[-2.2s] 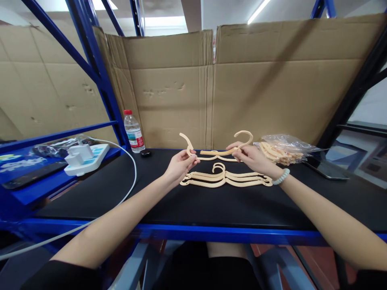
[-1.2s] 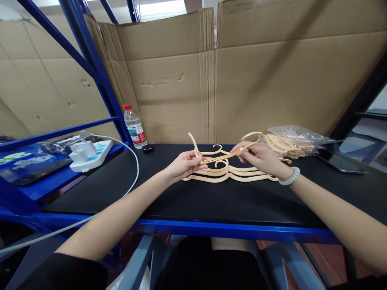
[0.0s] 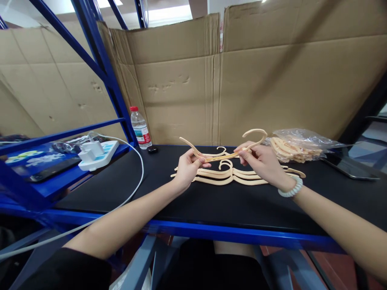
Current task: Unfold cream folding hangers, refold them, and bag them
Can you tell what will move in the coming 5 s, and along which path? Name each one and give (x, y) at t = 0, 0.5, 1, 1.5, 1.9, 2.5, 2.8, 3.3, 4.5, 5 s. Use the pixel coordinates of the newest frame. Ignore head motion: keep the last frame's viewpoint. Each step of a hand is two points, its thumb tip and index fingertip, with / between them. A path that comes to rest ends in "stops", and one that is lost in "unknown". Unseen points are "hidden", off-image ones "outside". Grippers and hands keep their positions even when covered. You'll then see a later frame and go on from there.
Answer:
cream folding hanger: (249, 147) (252, 142) (255, 141) (236, 156) (232, 175) (231, 177) (231, 174) (231, 170) (232, 168) (233, 168)
left hand: (209, 157)/(202, 158) (210, 156)/(203, 158) (189, 142)/(185, 136) (197, 162)/(202, 160) (188, 178)/(193, 178) (197, 186)/(199, 180) (212, 188)/(220, 177) (212, 177)/(217, 173) (186, 174)/(193, 158) (190, 171)/(195, 160)
right hand: (240, 150)/(237, 157) (242, 144)/(243, 149) (247, 142)/(248, 146) (238, 161)/(237, 155) (236, 182)/(238, 182) (243, 191)/(245, 184) (252, 189)/(250, 178) (254, 182)/(253, 175) (280, 182)/(259, 161) (283, 179)/(270, 166)

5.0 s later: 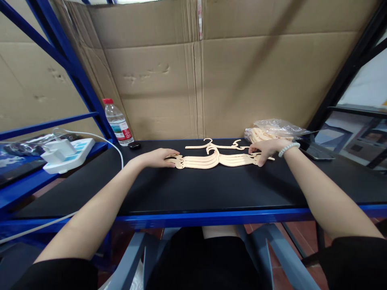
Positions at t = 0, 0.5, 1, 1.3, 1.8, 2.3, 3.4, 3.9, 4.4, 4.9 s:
cream folding hanger with detachable tip: (210, 145) (210, 145) (210, 145) (210, 145) (210, 145) (210, 145) hidden (210, 145) (211, 136) (213, 126)
small cream hanger end piece: (239, 147) (239, 147) (239, 147) (239, 147) (240, 146) (237, 145) (185, 146) (179, 143) (171, 137) (169, 140)
left hand: (175, 166)/(180, 155) (176, 161)/(180, 151) (173, 148)/(176, 142) (174, 148)/(177, 144) (178, 154)/(182, 149) (178, 151)/(181, 147) (199, 153)/(197, 152) (189, 144)/(187, 148) (181, 142)/(179, 139) (183, 144)/(181, 144)
right hand: (261, 166)/(251, 156) (264, 159)/(251, 152) (248, 140)/(244, 141) (244, 147)/(242, 146) (245, 143)/(241, 144) (236, 145)/(232, 146) (194, 153)/(200, 151) (226, 142)/(224, 142) (228, 143)/(229, 144) (234, 136)/(224, 133)

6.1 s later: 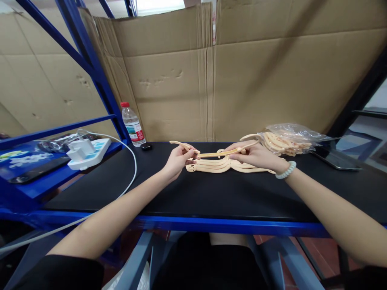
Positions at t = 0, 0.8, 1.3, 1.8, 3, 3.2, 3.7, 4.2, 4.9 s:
small cream hanger end piece: (184, 147) (192, 147) (195, 147) (195, 147) (189, 146) (188, 147) (188, 150) (187, 150) (183, 156)
left hand: (198, 150)/(194, 151) (204, 159)/(197, 155) (204, 160)/(200, 158) (203, 160)/(199, 160) (200, 158)/(195, 157) (200, 157)/(195, 157) (201, 159)/(197, 158) stops

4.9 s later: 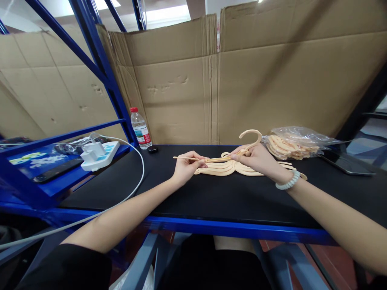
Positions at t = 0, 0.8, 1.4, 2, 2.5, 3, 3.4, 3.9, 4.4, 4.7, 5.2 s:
small cream hanger end piece: (189, 159) (189, 163) (189, 161) (191, 151) (194, 149) (194, 150) (194, 150) (196, 152) (197, 152) (195, 151) (192, 152)
right hand: (230, 156)/(229, 159) (231, 154)/(231, 159) (231, 157)/(230, 160) (233, 155)/(231, 157) (234, 157)/(229, 157) (233, 158)/(229, 159) (233, 158)/(229, 158) (232, 158)/(231, 160) (233, 159)/(231, 160) (233, 158)/(231, 160) (233, 155)/(246, 169)

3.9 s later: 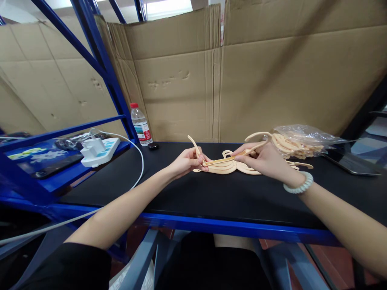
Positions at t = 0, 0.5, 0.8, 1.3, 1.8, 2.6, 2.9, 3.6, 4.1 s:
cream folding hanger with detachable tip: (250, 151) (251, 150) (250, 149) (251, 148) (251, 146) (238, 145) (242, 150) (235, 162) (236, 162)
small cream hanger end piece: (197, 149) (198, 150) (197, 148) (193, 150) (191, 157) (184, 143) (187, 150) (187, 159) (188, 159)
left hand: (208, 161)/(199, 159) (208, 161)/(199, 160) (211, 161)/(200, 158) (210, 159)/(201, 159) (213, 162)/(202, 161) (191, 140)/(191, 144) (190, 148)/(186, 145) (184, 166)/(185, 165) (214, 178)/(214, 171)
right hand: (235, 156)/(233, 158) (236, 157)/(233, 158) (235, 156)/(233, 159) (235, 153)/(248, 168) (236, 151)/(245, 164) (250, 158)/(250, 159) (253, 166)/(255, 167) (251, 173)/(252, 174) (250, 173)/(252, 167)

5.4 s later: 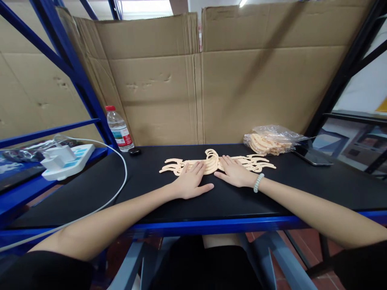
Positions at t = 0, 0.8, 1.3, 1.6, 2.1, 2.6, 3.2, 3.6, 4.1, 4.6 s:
left hand: (213, 186)/(207, 166) (212, 180)/(205, 161) (214, 194)/(211, 194) (211, 194)/(209, 194) (209, 189)/(210, 192) (209, 190)/(210, 192) (209, 191)/(215, 192) stops
right hand: (214, 172)/(219, 159) (214, 168)/(218, 155) (220, 191)/(217, 193) (217, 190)/(212, 193) (215, 187)/(212, 191) (217, 189)/(216, 192) stops

